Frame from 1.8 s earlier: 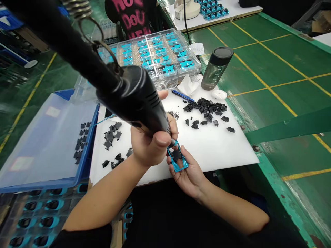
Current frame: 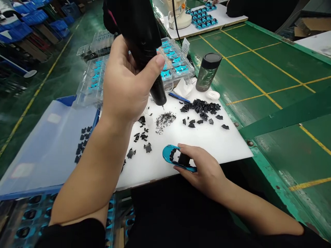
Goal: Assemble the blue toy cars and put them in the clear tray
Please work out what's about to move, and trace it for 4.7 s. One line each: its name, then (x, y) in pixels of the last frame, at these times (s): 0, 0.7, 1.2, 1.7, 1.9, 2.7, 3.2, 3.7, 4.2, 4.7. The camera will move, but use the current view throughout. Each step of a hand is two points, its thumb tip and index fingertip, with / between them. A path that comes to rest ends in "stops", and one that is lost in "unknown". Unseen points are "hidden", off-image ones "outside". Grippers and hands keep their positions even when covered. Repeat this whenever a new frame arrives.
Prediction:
black electric screwdriver: (142, 38) (154, 38) stops
blue toy car with black windows: (179, 158) (170, 162) (165, 168) (165, 169) (165, 168) (166, 170) (166, 170) (166, 174) (165, 175) (163, 176)
left hand: (170, 68)/(149, 36) (152, 154)/(161, 147) (154, 159)/(155, 153) (155, 161)/(155, 152) (155, 162)/(155, 151) (157, 162)/(157, 153) (150, 155)/(159, 158) (156, 156)/(155, 164) (154, 159)/(153, 166) (152, 161)/(152, 168)
right hand: (178, 167)/(178, 148) (168, 172)/(167, 152) (166, 159)/(163, 164) (166, 159)/(163, 165) (166, 159)/(163, 165) (166, 160)/(165, 166) (166, 158)/(165, 165) (167, 162)/(164, 170) (166, 167)/(165, 172) (165, 168)/(164, 172)

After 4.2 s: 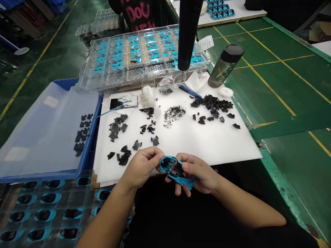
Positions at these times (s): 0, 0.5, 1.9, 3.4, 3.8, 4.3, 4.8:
left hand: (165, 154)/(163, 161) (163, 155)/(162, 163) (158, 170)/(160, 155) (165, 162)/(161, 149) (166, 161)/(166, 152) (164, 162)/(162, 150) (166, 165)/(166, 159)
right hand: (181, 163)/(176, 167) (180, 164)/(176, 168) (173, 178)/(170, 161) (178, 160)/(175, 164) (178, 162)/(176, 164) (177, 161)/(175, 165) (177, 162)/(174, 168)

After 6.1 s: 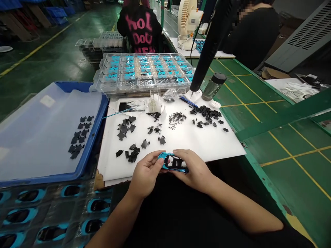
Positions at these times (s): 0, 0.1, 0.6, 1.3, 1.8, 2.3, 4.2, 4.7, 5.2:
blue toy car with black windows: (173, 163) (175, 162) (183, 152) (186, 146) (186, 147) (187, 147) hidden hidden hidden
left hand: (164, 157)/(165, 152) (166, 156)/(167, 151) (173, 146)/(172, 145) (177, 141)/(173, 140) (181, 143)/(175, 141) (175, 141)/(172, 139) (59, 197)/(57, 196) (58, 216)/(54, 221) (113, 187)/(115, 179)
right hand: (172, 170)/(173, 153) (175, 169)/(175, 153) (181, 158)/(184, 142) (185, 151)/(189, 136) stops

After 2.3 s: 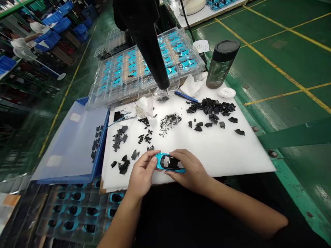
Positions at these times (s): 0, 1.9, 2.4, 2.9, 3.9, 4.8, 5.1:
blue toy car shell: hidden hidden hidden (79, 207) (178, 154) (171, 157) (163, 161)
black plastic car part: (151, 148) (151, 148) (151, 148) (151, 148) (147, 155) (147, 159) (147, 160)
left hand: (156, 157)/(159, 151) (92, 189)/(92, 187) (91, 203)/(91, 205) (95, 204)/(99, 195) (145, 152)/(143, 146) (145, 165)/(147, 158) (143, 171)/(147, 162)

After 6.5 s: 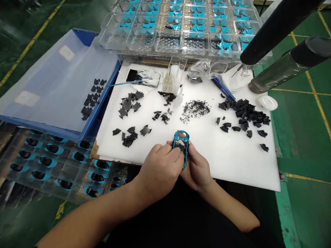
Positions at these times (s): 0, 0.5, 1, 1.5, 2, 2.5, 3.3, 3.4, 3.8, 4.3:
blue toy car shell: (180, 148) (181, 147) (179, 150) (176, 151) (176, 151) (176, 151) (176, 152) (176, 152) (174, 158) (172, 162)
black plastic car part: (180, 147) (180, 146) (179, 150) (177, 151) (177, 150) (177, 150) (176, 152) (176, 152) (176, 157) (174, 161)
left hand: (178, 157)/(180, 158) (180, 158)/(181, 157) (172, 166)/(180, 158) (170, 168)/(179, 159) (171, 167)/(179, 158) (172, 166)/(179, 156) (171, 164)/(180, 156) (172, 163)/(181, 156) (159, 152)/(161, 136) (163, 151)/(164, 141)
right hand: (188, 142)/(179, 134) (188, 142)/(178, 133) (186, 149)/(177, 137) (183, 153)/(175, 138) (183, 154)/(174, 140) (183, 152)/(175, 140) (183, 152)/(175, 139) (184, 151)/(175, 139) (184, 150)/(170, 145) (171, 166)/(168, 161)

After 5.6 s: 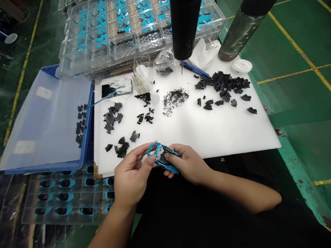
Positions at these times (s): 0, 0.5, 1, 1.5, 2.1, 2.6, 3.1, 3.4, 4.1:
blue toy car shell: (163, 158) (161, 160) (161, 162) (163, 164) (163, 167) (162, 171) (164, 172) (161, 166) (159, 166)
black plastic car part: (164, 158) (163, 160) (162, 162) (164, 164) (164, 167) (163, 172) (166, 173) (158, 169) (162, 161)
left hand: (154, 155)/(151, 143) (147, 155)/(147, 145) (146, 156)/(148, 145) (149, 160)/(150, 147) (144, 163)/(147, 149) (151, 177)/(146, 152) (155, 180)/(148, 154) (144, 164)/(140, 152) (143, 159)/(140, 154)
right hand: (163, 154)/(164, 160) (163, 161)/(161, 162) (162, 164)/(161, 164) (167, 166)/(162, 166) (170, 170)/(162, 174) (169, 172)/(168, 177) (172, 170)/(171, 178) (171, 164)/(166, 166) (183, 172)/(167, 159)

